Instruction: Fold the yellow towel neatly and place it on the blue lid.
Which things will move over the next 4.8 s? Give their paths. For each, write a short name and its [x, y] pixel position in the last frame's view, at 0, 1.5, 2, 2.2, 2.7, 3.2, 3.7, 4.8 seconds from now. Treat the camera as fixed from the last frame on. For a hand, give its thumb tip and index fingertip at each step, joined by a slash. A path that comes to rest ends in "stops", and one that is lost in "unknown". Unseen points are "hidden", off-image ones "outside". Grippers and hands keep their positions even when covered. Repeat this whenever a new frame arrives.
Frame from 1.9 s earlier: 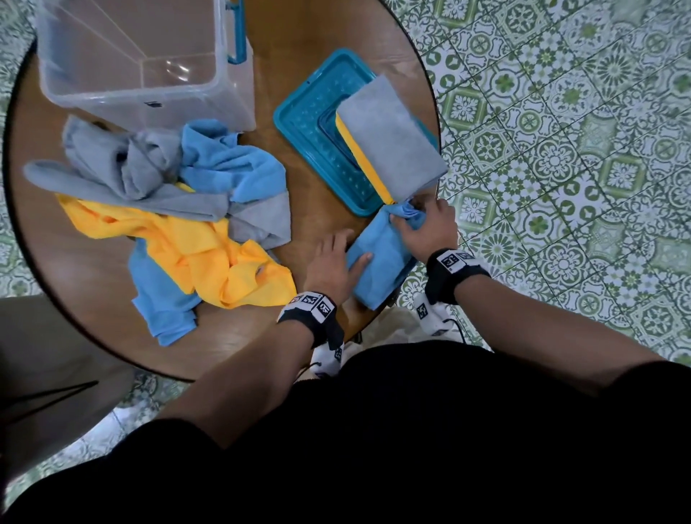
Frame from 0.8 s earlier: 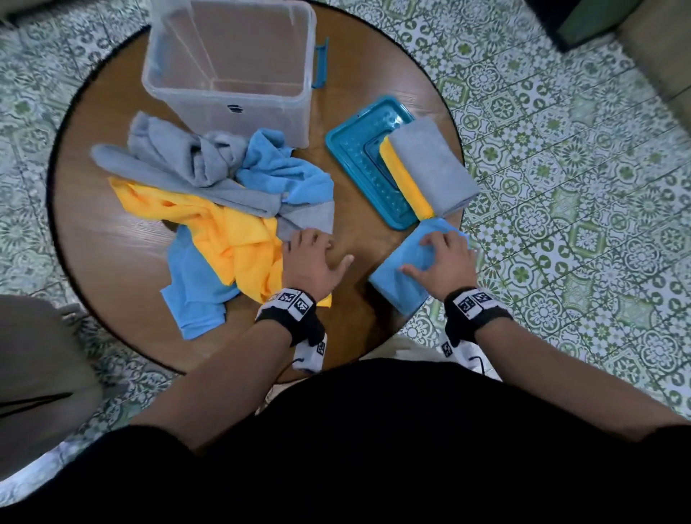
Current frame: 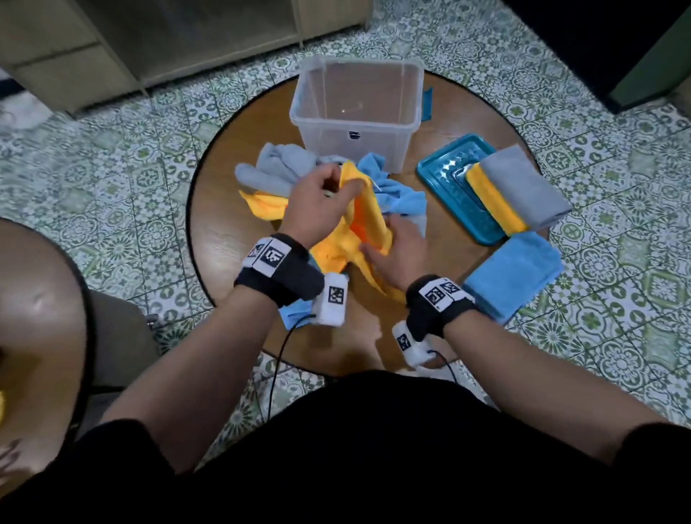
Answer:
yellow towel: [358, 225] [375, 220] [365, 264] [368, 266] [372, 265] [375, 246] [368, 180] [359, 168]
left hand: [360, 182]/[342, 196] [250, 127]/[257, 141] [283, 283]/[294, 287] [296, 266]/[284, 273] [297, 221]/[292, 248] [290, 208]/[292, 224] [255, 153]/[257, 160] [232, 148]/[235, 158]
right hand: [360, 245]/[379, 225] [481, 153]/[493, 144] [453, 296]/[440, 285] [448, 279]/[445, 266] [441, 231]/[449, 237] [461, 198]/[459, 211] [500, 149]/[502, 149] [510, 129]/[505, 133]

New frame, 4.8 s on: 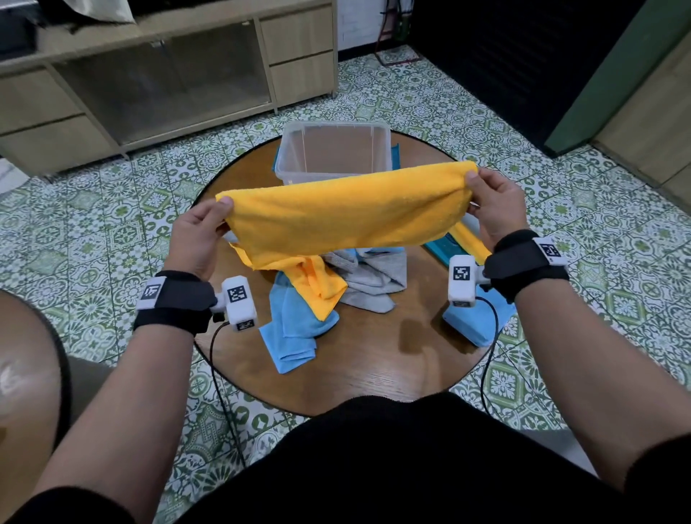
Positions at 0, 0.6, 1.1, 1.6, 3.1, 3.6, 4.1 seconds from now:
yellow towel: [345, 212] [350, 269] [351, 341] [361, 341] [367, 306] [373, 284] [375, 290]
left hand: [229, 200]/[232, 209] [238, 245]/[242, 236] [285, 322]/[276, 316] [330, 310]/[317, 299] [365, 293]/[369, 278] [326, 295]/[326, 258] [349, 287]/[332, 284]
right hand: [468, 174]/[465, 178] [458, 222]/[453, 220] [420, 304]/[416, 296] [365, 323]/[398, 303] [374, 276]/[368, 283] [383, 262]/[383, 278] [388, 245]/[391, 258]

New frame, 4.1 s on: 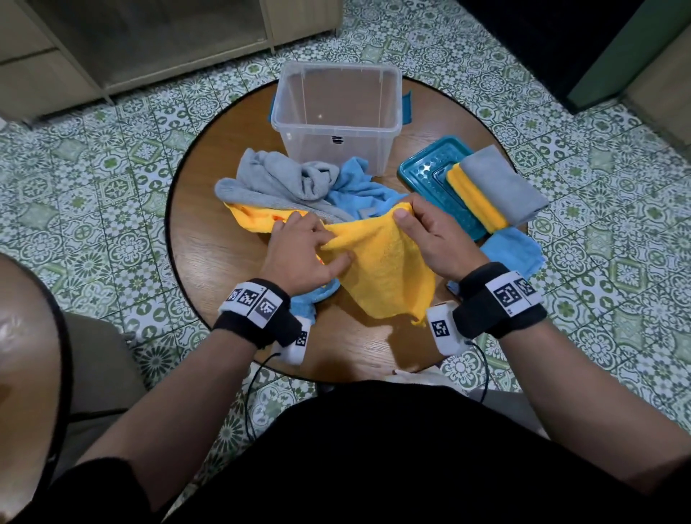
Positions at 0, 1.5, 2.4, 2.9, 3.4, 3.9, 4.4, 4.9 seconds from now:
yellow towel: [380, 259] [356, 323] [374, 322] [370, 313] [371, 306] [371, 302] [371, 310] [375, 307]
left hand: [352, 256]/[334, 251] [338, 337]/[320, 320] [331, 357]/[347, 332] [340, 358]/[340, 307] [351, 336]/[343, 327] [342, 302]/[329, 294] [342, 351]/[344, 327] [342, 321]/[337, 304]
right hand: [397, 211]/[400, 226] [391, 348]/[401, 327] [430, 353]/[409, 342] [401, 319]/[403, 318] [406, 307]/[406, 313] [407, 289]/[408, 301] [405, 338]/[406, 326] [405, 310]/[412, 302]

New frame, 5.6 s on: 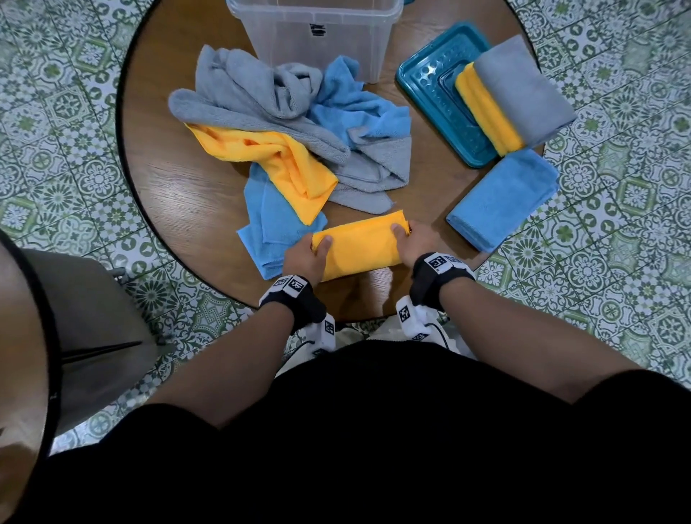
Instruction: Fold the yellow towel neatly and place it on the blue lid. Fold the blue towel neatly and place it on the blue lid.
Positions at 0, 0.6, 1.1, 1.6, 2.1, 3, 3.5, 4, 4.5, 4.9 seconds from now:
yellow towel: [361, 245] [369, 249] [409, 224] [538, 185] [528, 185] [530, 181] [526, 185] [526, 186] [500, 205] [500, 205]
blue towel: [272, 224] [272, 224] [272, 224] [272, 224] [272, 224] [272, 224] [272, 224] [272, 224] [275, 207] [299, 208]
left hand: [327, 236]/[316, 254] [345, 235]/[327, 246] [411, 191]/[381, 180] [505, 212]/[497, 187] [491, 208]/[474, 188] [513, 237]/[488, 171] [510, 247]/[489, 170] [511, 201]/[457, 153] [302, 236]/[275, 225] [317, 234]/[300, 233]
right hand: [397, 221]/[407, 227] [402, 234]/[417, 244] [411, 216]/[403, 207] [563, 161]/[570, 168] [555, 177]/[558, 172] [530, 160]/[528, 161] [524, 160]/[522, 163] [533, 149]/[542, 148] [530, 117]/[531, 135] [348, 219]/[353, 202]

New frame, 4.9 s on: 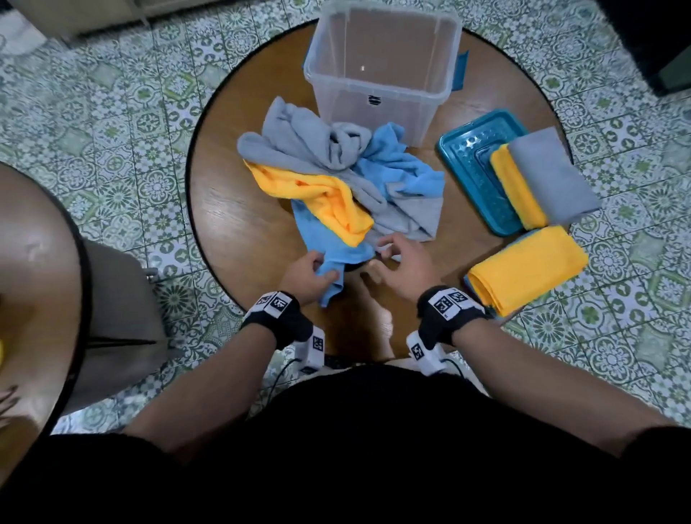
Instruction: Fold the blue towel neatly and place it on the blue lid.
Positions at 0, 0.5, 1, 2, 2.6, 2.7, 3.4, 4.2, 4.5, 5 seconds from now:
blue towel: [329, 246] [331, 182] [339, 157] [352, 161] [352, 78] [353, 143] [336, 305] [333, 294] [332, 293] [336, 298]
left hand: [341, 273]/[325, 268] [305, 164]/[295, 170] [200, 90]/[208, 120] [235, 102]/[250, 79] [180, 21]/[177, 14] [217, 94]/[221, 101] [259, 299]/[264, 302] [250, 265]/[246, 274] [259, 268]/[237, 274] [271, 293]/[232, 300]
right hand: [372, 265]/[380, 249] [377, 168]/[389, 174] [494, 130]/[517, 124] [446, 64]/[456, 61] [545, 10]/[562, 17] [490, 104]/[493, 112] [416, 306]/[419, 307] [419, 253]/[420, 261] [413, 240]/[426, 254] [392, 301]/[381, 292]

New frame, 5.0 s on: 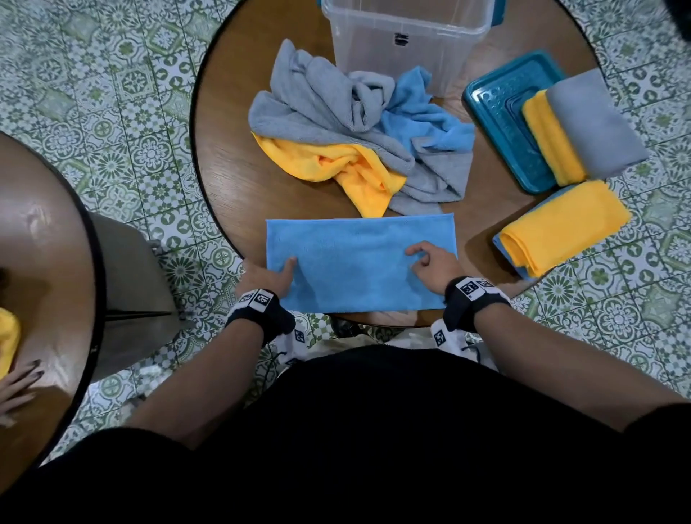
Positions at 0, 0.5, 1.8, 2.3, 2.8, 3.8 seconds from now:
blue towel: [362, 263] [365, 264] [408, 265] [407, 257] [410, 266] [412, 263]
left hand: [293, 259]/[251, 268] [305, 261]/[294, 255] [374, 240]/[360, 241] [365, 241]/[356, 226] [378, 260]/[370, 250] [383, 231]/[371, 234]
right hand: [419, 264]/[407, 255] [404, 252]/[401, 251] [443, 253]/[438, 243] [365, 305]/[388, 278] [417, 281]/[415, 286] [451, 276]/[459, 293]

